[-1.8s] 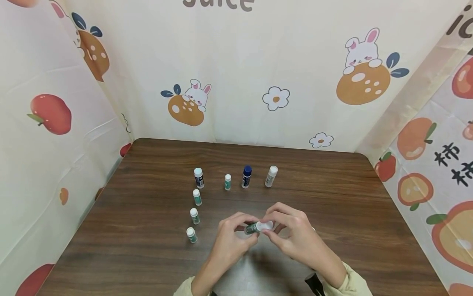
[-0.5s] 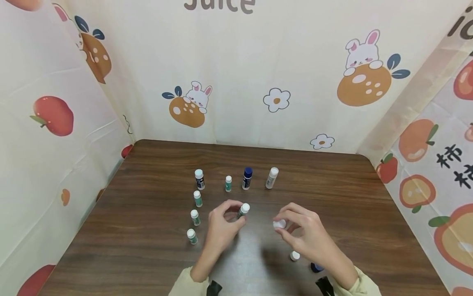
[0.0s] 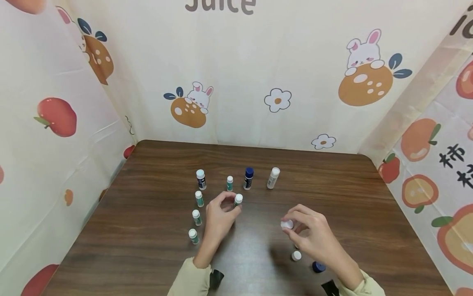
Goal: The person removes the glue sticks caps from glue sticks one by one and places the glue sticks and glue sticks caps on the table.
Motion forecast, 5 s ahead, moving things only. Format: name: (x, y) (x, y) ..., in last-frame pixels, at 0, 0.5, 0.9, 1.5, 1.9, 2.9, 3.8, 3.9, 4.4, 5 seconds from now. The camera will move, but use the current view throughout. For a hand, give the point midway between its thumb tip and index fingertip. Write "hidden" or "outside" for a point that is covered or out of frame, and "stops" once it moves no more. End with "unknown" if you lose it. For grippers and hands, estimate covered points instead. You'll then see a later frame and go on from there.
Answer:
small green glue stick: (237, 202) (232, 194) (231, 193) (230, 195) (228, 196) hidden (228, 199) stops
small white cap: (287, 224) (296, 225) (305, 225) (313, 225) (317, 226) (300, 232) stops
left hand: (239, 203) (234, 195) (232, 194) (230, 195) (229, 198) (240, 187) (249, 178) stops
right hand: (283, 230) (293, 230) (302, 228) (312, 227) (315, 228) (301, 233) (304, 232) (305, 231) stops

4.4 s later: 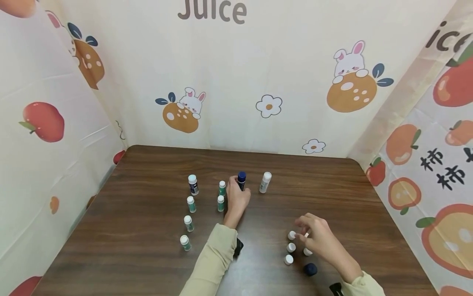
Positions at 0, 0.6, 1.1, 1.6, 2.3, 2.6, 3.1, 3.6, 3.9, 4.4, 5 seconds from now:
dark blue glue stick: (242, 183) (242, 184) (246, 185) (249, 196) (250, 214) (250, 219) (245, 226) stops
dark blue cap: (242, 175) (244, 176) (249, 176) (253, 188) (262, 208) (264, 214) (259, 221) (258, 224) stops
left hand: (242, 184) (245, 184) (249, 186) (251, 198) (255, 216) (256, 221) (252, 227) stops
right hand: (298, 233) (298, 231) (296, 224) (290, 217) (274, 210) (265, 216) (257, 225) (254, 229) (253, 229) stops

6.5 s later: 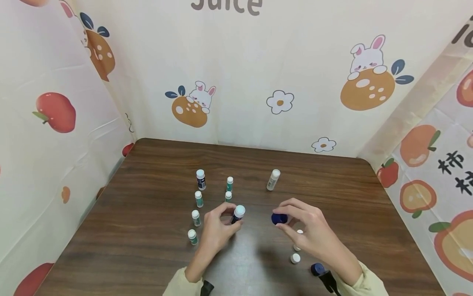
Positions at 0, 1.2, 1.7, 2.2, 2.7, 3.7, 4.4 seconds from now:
dark blue glue stick: (238, 215) (227, 214) stops
dark blue cap: (279, 218) (302, 228) (313, 230) (325, 239) (330, 250) (329, 259) (329, 261)
left hand: (240, 218) (229, 216) (234, 206) (251, 200) (267, 193) (273, 184) (273, 181)
right hand: (275, 223) (299, 234) (309, 236) (322, 243) (328, 253) (326, 262) (326, 265)

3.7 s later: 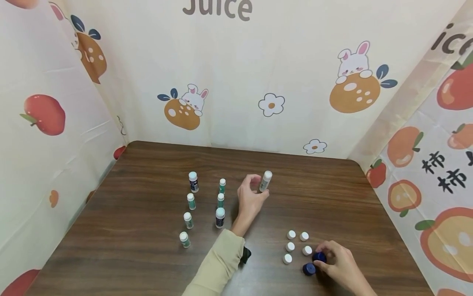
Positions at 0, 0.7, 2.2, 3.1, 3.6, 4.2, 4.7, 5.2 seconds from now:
white glue stick: (265, 183) (265, 181) (269, 188) (271, 212) (270, 222) (264, 234) (256, 240) (253, 242)
clear plastic cap: (268, 175) (268, 175) (273, 183) (278, 206) (279, 218) (274, 230) (268, 236) (264, 239)
left hand: (265, 185) (265, 182) (271, 191) (276, 214) (276, 225) (270, 237) (264, 242) (261, 245)
right hand: (317, 261) (317, 264) (327, 250) (318, 235) (307, 231) (284, 232) (265, 241) (261, 244)

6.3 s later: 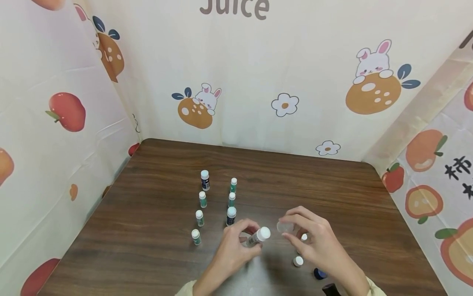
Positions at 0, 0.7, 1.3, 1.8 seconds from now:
white glue stick: (258, 237) (241, 234) (234, 235) (231, 235)
clear plastic cap: (285, 227) (296, 219) (309, 220) (320, 225)
left hand: (261, 242) (244, 238) (236, 238) (233, 237)
right hand: (281, 233) (294, 223) (308, 222) (319, 226)

